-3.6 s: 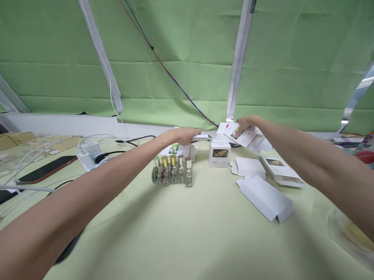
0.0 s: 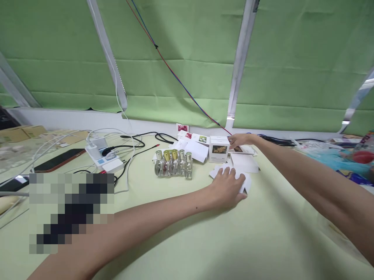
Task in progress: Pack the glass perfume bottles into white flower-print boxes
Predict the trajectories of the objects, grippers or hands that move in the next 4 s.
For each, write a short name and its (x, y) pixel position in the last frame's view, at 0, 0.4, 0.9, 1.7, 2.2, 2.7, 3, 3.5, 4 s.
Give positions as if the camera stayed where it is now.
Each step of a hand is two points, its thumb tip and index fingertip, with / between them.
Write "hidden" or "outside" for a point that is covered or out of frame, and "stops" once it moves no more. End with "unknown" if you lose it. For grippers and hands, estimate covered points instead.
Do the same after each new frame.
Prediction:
white box with yellow flower print: (219, 151) (219, 151) (218, 151) (217, 140) (217, 137) (219, 137) (220, 131) (218, 145) (215, 181)
white box with green and white flower print: hidden hidden hidden (220, 126) (221, 123) (223, 123) (224, 118) (222, 127) (218, 164)
folded white cardboard insert: (232, 177) (229, 175) (232, 181) (225, 180) (217, 181) (231, 180) (230, 165) hidden hidden
left hand: (246, 196)/(241, 181) (245, 193)/(238, 176) (247, 199)/(242, 180) (238, 196)/(247, 181) (243, 194)/(247, 190) (240, 194)/(235, 173) (236, 179)/(238, 160) (228, 178)/(229, 179) (216, 177)/(213, 170)
right hand: (226, 150)/(225, 143) (223, 152)/(215, 135) (218, 153)/(215, 140) (217, 142)/(216, 130) (217, 139)/(218, 126) (218, 138)/(221, 128) (220, 133)/(222, 122) (219, 145)/(219, 131) (217, 184)/(208, 162)

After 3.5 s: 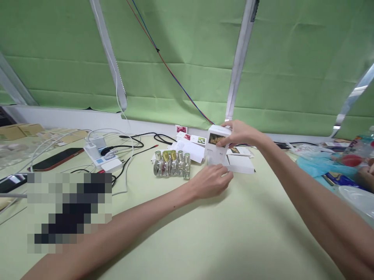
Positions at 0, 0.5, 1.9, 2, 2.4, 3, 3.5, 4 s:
white box with yellow flower print: (216, 146) (212, 180) (193, 192) (194, 194) (194, 196) (197, 200) (198, 199) (198, 197)
white box with green and white flower print: (220, 129) (215, 165) (216, 167) stops
left hand: (225, 178)/(226, 180) (213, 177)/(210, 171) (191, 184)/(186, 190) (191, 185)/(186, 191) (190, 189)/(178, 195) (191, 200)/(180, 202) (193, 199)/(181, 198) (194, 196)/(190, 192)
right hand: (217, 146)/(217, 133) (214, 184)/(206, 163) (203, 204)/(207, 204) (204, 203)/(208, 203) (206, 200)/(207, 201) (209, 201)/(213, 206) (213, 196)/(213, 199) (213, 193)/(209, 190)

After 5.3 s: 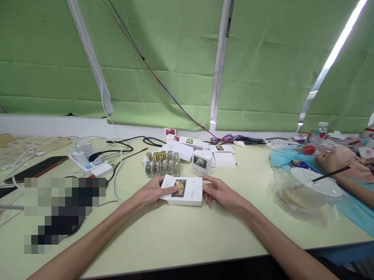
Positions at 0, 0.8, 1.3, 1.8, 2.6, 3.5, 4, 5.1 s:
white box with yellow flower print: (185, 191) (184, 190) (185, 190) (185, 191) (188, 194) (194, 193) stops
left hand: (183, 187)/(178, 189) (183, 187)/(178, 189) (183, 187)/(177, 188) (182, 188)/(178, 190) (182, 186)/(177, 193) (176, 202)/(181, 192) (175, 201)/(176, 202) (177, 202)/(179, 192)
right hand: (200, 184)/(195, 180) (200, 185)/(195, 180) (200, 184)/(196, 180) (204, 190)/(197, 182) (210, 191)/(202, 184) (213, 178)/(215, 189) (201, 209)/(204, 186) (204, 207)/(203, 183)

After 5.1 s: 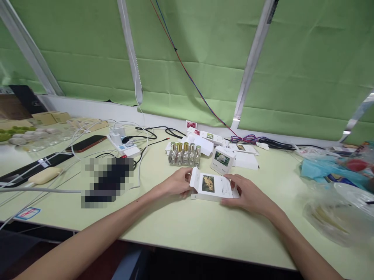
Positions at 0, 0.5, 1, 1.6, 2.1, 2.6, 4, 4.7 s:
white box with yellow flower print: (213, 187) (214, 187) (221, 186) (229, 187) (231, 186) (235, 183) (263, 157) (243, 139)
glass perfume bottle with gold cap: hidden hidden (195, 178) (200, 174) (204, 161) (208, 158) stops
folded white cardboard insert: hidden hidden hidden hidden hidden (215, 182) (219, 117) (202, 133)
left hand: (196, 191)/(198, 182) (199, 192)/(202, 192) (196, 178)/(193, 179) (202, 164)/(201, 162) (204, 150)/(204, 152) (211, 179)/(211, 183) (196, 127)/(193, 121) (195, 133)/(192, 131)
right hand: (222, 201)/(222, 178) (221, 202)/(220, 180) (225, 201)/(226, 182) (237, 200)/(238, 190) (238, 200)/(236, 187) (238, 195)/(235, 184) (256, 167)/(260, 146) (237, 136)/(246, 139)

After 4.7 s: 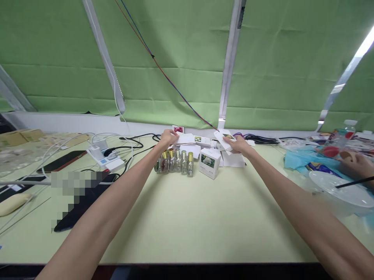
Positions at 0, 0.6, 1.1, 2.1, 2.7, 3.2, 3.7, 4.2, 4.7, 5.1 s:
white box with yellow flower print: (227, 141) (218, 147) stops
white box with green and white flower print: (209, 163) (209, 163) (209, 167) (187, 194) (187, 195) (190, 197) stops
left hand: (180, 139)/(178, 137) (190, 134)/(189, 132) (215, 163)/(209, 160) (181, 188)/(170, 196) (182, 191)/(178, 189) (177, 185)/(175, 190) (177, 197)/(175, 194) (170, 204)/(181, 188) (172, 202)/(175, 194) (179, 210)/(185, 203)
right hand: (222, 138)/(232, 139) (215, 144)/(225, 142) (217, 173)/(215, 156) (202, 202)/(191, 191) (206, 204)/(193, 186) (206, 179)/(204, 176) (198, 216)/(192, 183) (199, 216)/(193, 182) stops

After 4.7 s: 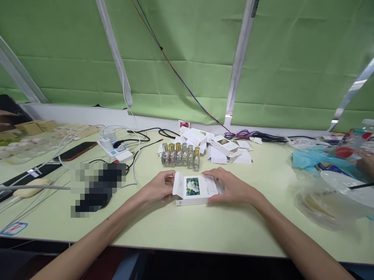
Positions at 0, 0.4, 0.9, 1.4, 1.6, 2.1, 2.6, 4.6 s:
white box with green and white flower print: (198, 189) (199, 188) (219, 183) (232, 181) (237, 180) (235, 176) (233, 165) (223, 126)
glass perfume bottle with silver cap: hidden hidden (193, 183) (200, 179) (208, 171) (203, 162) hidden (202, 160)
left hand: (179, 193)/(182, 185) (186, 201)/(191, 195) (181, 181)/(179, 182) (203, 166)/(203, 168) (208, 158)/(207, 161) (209, 154)/(209, 153) (216, 164)/(212, 157) (213, 140)/(215, 140)
right hand: (208, 206)/(202, 174) (208, 206)/(202, 175) (227, 198)/(220, 169) (244, 196)/(233, 169) (248, 194)/(238, 168) (243, 189)/(235, 165) (237, 180)/(233, 154) (217, 132)/(223, 131)

